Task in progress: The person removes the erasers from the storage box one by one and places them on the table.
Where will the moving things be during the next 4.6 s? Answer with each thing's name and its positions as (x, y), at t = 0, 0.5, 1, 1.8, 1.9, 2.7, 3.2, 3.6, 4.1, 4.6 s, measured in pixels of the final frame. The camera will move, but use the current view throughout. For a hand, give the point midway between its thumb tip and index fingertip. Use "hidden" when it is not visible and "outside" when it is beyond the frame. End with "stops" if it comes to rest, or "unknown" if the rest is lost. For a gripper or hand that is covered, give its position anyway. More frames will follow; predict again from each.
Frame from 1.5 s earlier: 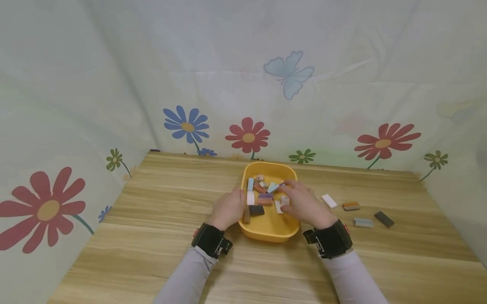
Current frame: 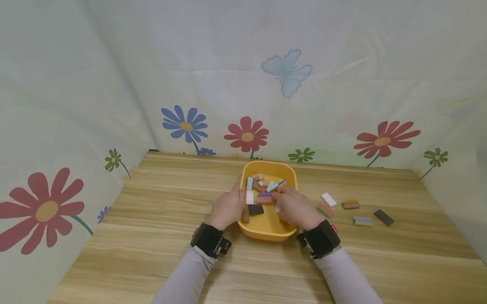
white eraser with a small mark: hidden hidden (314, 183) (339, 192) (340, 193) hidden hidden (339, 195) stops
right hand: (279, 205) (282, 195) (313, 182) (339, 188) (338, 188) (334, 184) (305, 181) (284, 195) (279, 204) (279, 207)

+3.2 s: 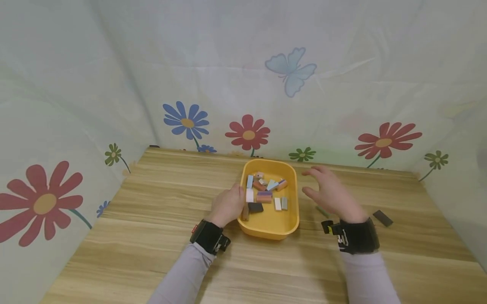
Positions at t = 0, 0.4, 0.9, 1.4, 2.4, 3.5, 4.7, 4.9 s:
cream white eraser: (278, 203) (278, 203) (278, 203) (277, 205) hidden (325, 185) hidden hidden
right hand: (306, 181) (284, 194) (279, 203) (279, 205) (282, 210) (322, 186) (340, 212) (339, 213)

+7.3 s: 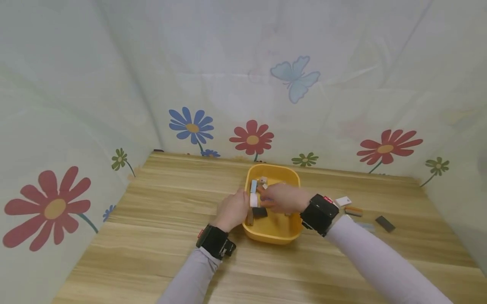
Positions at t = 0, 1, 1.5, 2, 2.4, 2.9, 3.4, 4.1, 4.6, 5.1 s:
black eraser: (259, 213) (260, 216) hidden hidden hidden (362, 180) (379, 193) (390, 212) stops
right hand: (265, 204) (261, 215) (256, 216) (262, 220) (286, 194) (351, 172) (370, 186) (383, 204) (362, 176) (314, 168)

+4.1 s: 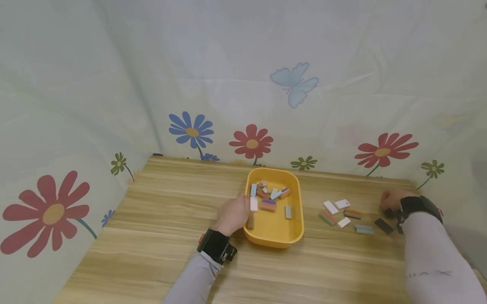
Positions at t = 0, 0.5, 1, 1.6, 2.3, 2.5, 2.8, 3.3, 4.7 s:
right hand: (381, 205) (360, 178) (314, 171) (286, 201) (285, 213) (284, 213) (286, 214) (283, 211) (348, 188)

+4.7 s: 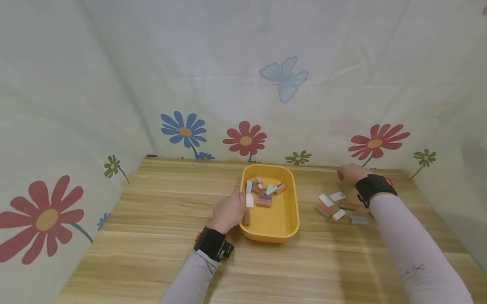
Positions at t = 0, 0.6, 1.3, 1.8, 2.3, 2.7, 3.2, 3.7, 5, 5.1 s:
right hand: (342, 181) (345, 188) (331, 178) (286, 182) (265, 206) (266, 208) (264, 210) (260, 211) (312, 180) (316, 182)

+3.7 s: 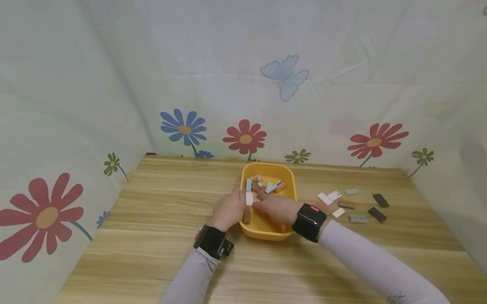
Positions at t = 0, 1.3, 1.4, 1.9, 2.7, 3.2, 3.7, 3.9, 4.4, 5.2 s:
salmon pink eraser: hidden (312, 178) (316, 180) (326, 184) (330, 185) stops
right hand: (260, 209) (311, 179) (315, 180) (326, 183) (323, 175) (306, 181) (297, 194) (298, 193) (296, 198) (295, 198)

